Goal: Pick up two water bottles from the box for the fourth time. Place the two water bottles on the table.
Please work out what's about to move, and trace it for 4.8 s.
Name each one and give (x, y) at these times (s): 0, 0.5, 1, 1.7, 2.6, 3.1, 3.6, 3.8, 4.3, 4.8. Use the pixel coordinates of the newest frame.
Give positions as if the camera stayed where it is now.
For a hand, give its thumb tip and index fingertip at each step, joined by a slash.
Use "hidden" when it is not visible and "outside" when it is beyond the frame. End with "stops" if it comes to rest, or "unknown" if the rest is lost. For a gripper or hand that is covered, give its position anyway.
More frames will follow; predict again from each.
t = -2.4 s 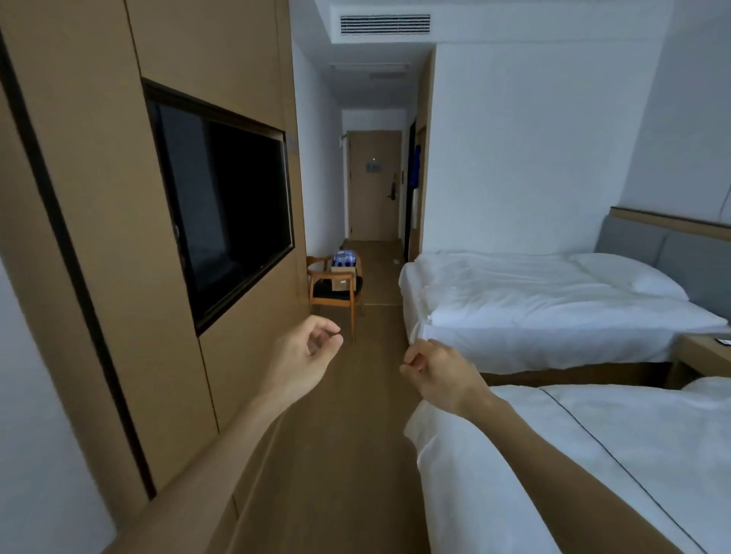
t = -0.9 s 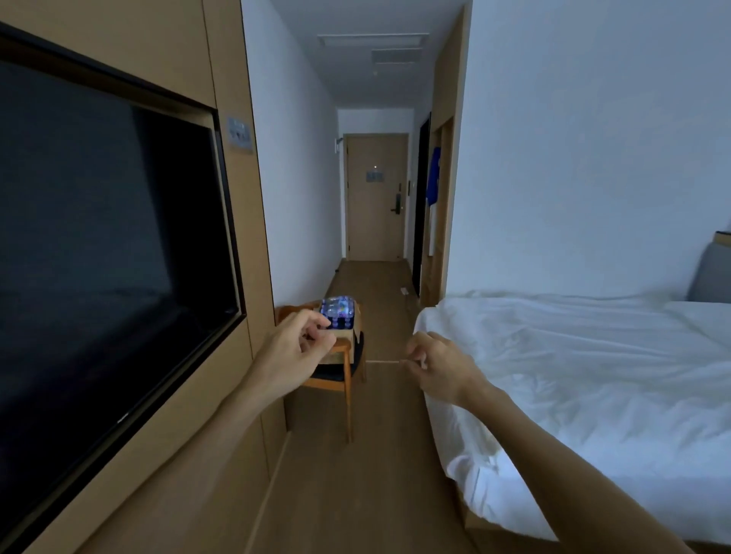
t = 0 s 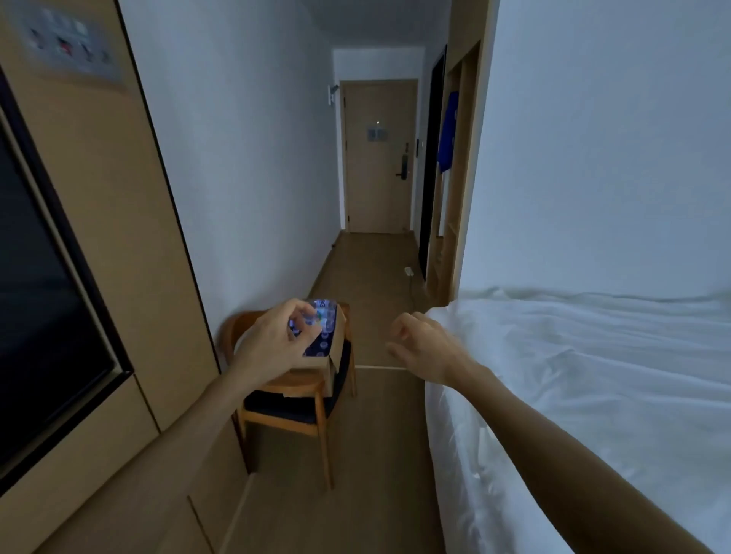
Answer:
clear water bottle with colorful label: hidden (317, 326) (317, 326) (317, 326) (315, 325) (314, 327) (316, 325) (317, 319) (310, 307) (313, 311)
clear water bottle with blue label: hidden (319, 318) (319, 318) (319, 318) (319, 318) (318, 318) (319, 314) (319, 308) (308, 292) (292, 289)
left hand: (319, 324)/(316, 314) (337, 257)/(336, 253) (332, 247)/(331, 246) (302, 268)/(303, 267) (295, 313)/(294, 319) (290, 322)/(287, 324) (294, 316)/(292, 325) (298, 309)/(296, 316) (297, 299)/(297, 303) (295, 298)/(297, 301)
right hand: (384, 342)/(391, 332) (376, 285)/(379, 281) (364, 264)/(366, 266) (329, 271)/(329, 271) (299, 297)/(298, 301) (293, 313)/(294, 313) (297, 311)/(296, 311) (299, 304)/(300, 305) (292, 290)/(296, 288) (267, 293)/(270, 288)

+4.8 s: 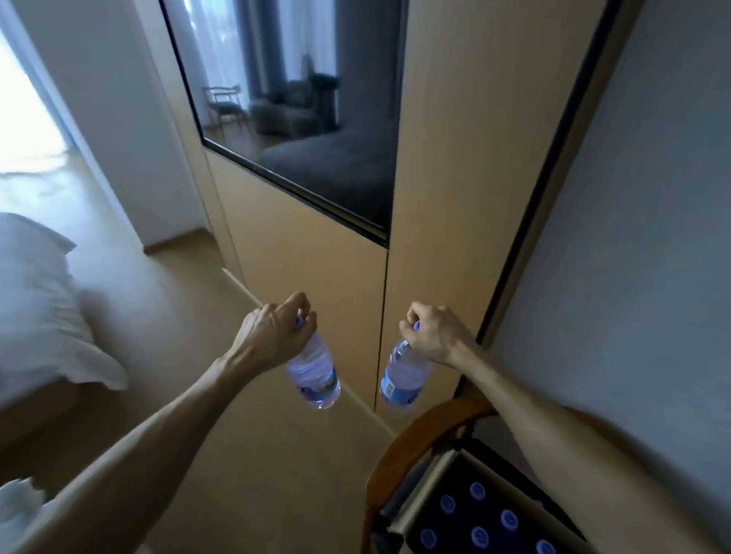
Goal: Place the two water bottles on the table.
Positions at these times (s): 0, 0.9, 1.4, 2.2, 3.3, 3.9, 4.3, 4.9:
clear water bottle with colorful label: (312, 367) (61, 133) (17, 101) outside outside outside stops
clear water bottle with blue label: (405, 369) (149, 112) (101, 82) (27, 76) outside outside outside outside
left hand: (312, 315)/(302, 313) (31, 51)/(27, 67) outside outside outside outside outside outside
right hand: (404, 324)/(419, 332) (127, 59)/(142, 69) (68, 31)/(83, 41) outside/(12, 41) outside outside outside outside

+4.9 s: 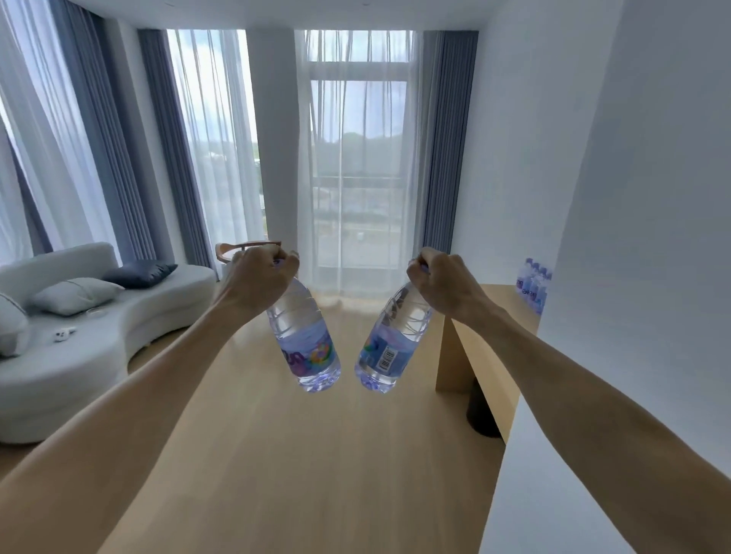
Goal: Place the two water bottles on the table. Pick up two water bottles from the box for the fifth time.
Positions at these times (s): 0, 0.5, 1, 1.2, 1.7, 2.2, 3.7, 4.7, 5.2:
clear water bottle with colorful label: (303, 334) (340, 270) (371, 250) (388, 246) (430, 243) (463, 244) (511, 282) stops
clear water bottle with blue label: (393, 336) (399, 273) (414, 253) (426, 251) (458, 250) (485, 252) (516, 280) stops
left hand: (293, 251)/(289, 276) (340, 217)/(337, 233) (371, 211)/(369, 222) (388, 211)/(382, 220) (431, 212)/(426, 220) (468, 219)/(461, 223) (517, 263)/(515, 262) (513, 265)/(517, 263) (516, 253)/(519, 250)
right hand: (411, 261)/(414, 276) (411, 227)/(412, 236) (424, 220)/(426, 227) (434, 220)/(436, 227) (471, 224)/(472, 230) (500, 231)/(500, 236) (516, 265)/(522, 267) (515, 267)/(521, 267) (520, 259)/(528, 263)

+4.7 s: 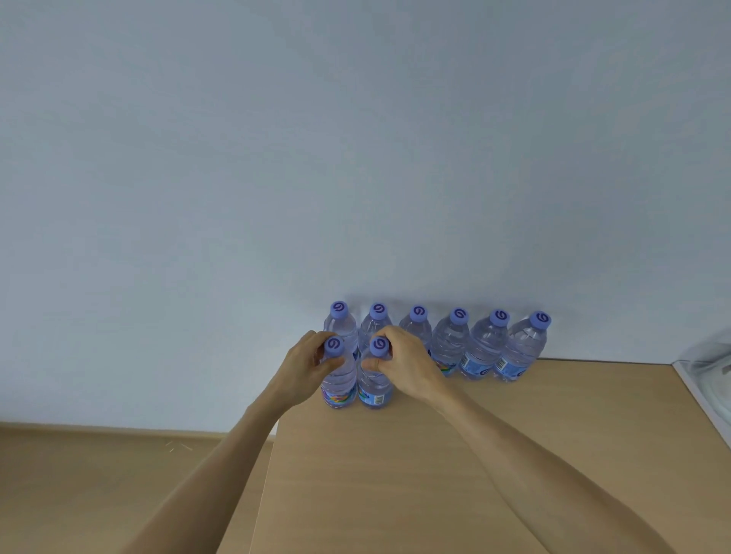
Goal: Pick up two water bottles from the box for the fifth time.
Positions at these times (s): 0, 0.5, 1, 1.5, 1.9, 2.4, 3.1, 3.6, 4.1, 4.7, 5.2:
left hand: (339, 358)/(339, 345) (334, 336)/(337, 324) (534, 294)/(544, 282) unknown
right hand: (363, 363)/(378, 351) (381, 345)/(392, 331) (603, 349)/(615, 344) outside unknown

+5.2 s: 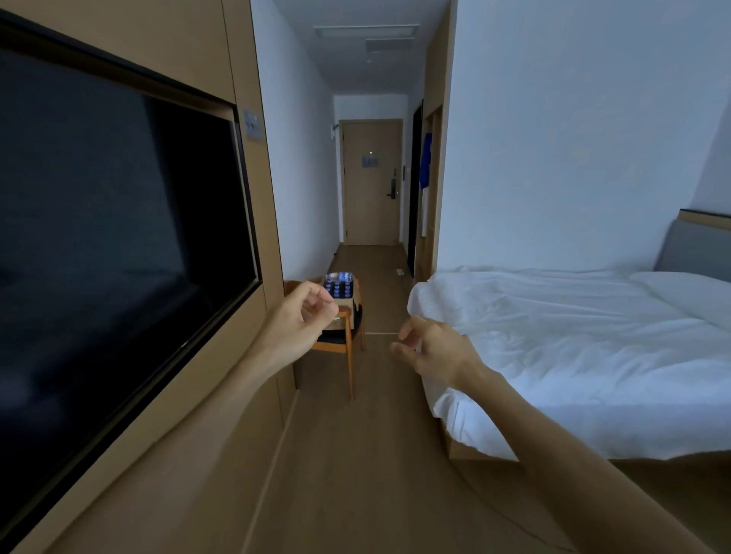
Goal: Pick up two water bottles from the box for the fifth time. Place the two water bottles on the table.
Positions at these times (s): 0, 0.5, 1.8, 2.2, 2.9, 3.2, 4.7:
left hand: (334, 305)/(332, 303) (351, 255)/(352, 251) (357, 226)/(357, 223) (358, 223)/(357, 220) (338, 238)/(338, 235) (333, 243)/(333, 241) (324, 252)/(323, 259)
right hand: (391, 344)/(400, 340) (384, 282)/(391, 282) (372, 238)/(374, 238) (370, 233)/(371, 233) (353, 246)/(352, 246) (348, 256)/(348, 256) (338, 260)/(328, 262)

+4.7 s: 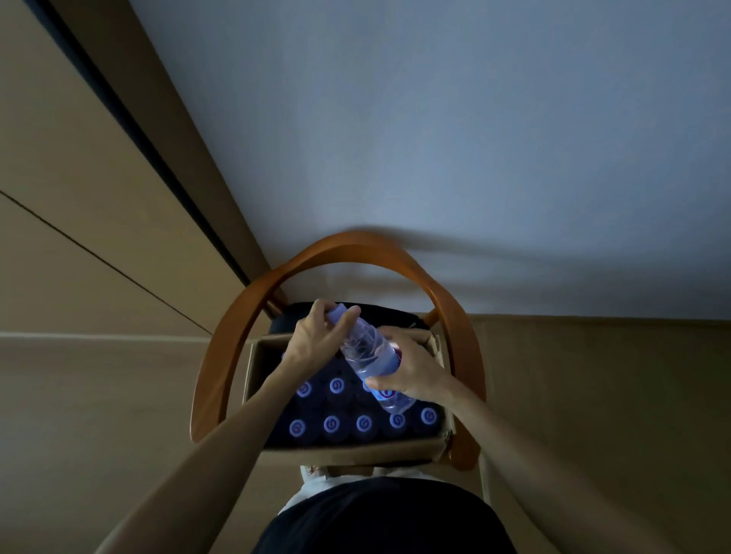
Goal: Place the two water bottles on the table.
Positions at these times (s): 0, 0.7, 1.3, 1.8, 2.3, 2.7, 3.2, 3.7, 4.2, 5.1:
clear water bottle with Ganten lettering: (371, 358) (340, 339) (331, 336) (327, 345) (329, 374) (338, 387) (301, 374) outside hidden hidden
clear water bottle with Ganten lettering: (428, 418) (428, 418) (428, 418) (428, 418) (428, 418) (426, 413) (389, 362) (121, 266) outside hidden
left hand: (355, 308)/(337, 315) (319, 296)/(312, 306) (305, 297)/(297, 308) (305, 311)/(296, 321) (309, 340)/(300, 352) (317, 356)/(308, 368) (264, 346)/(257, 360) outside unknown
right hand: (366, 379)/(373, 335) (401, 387)/(405, 373) (414, 426)/(419, 415) (408, 388)/(417, 390) (426, 430)/(416, 397) (428, 423)/(428, 407) (382, 352)/(389, 339) outside/(48, 198) unknown

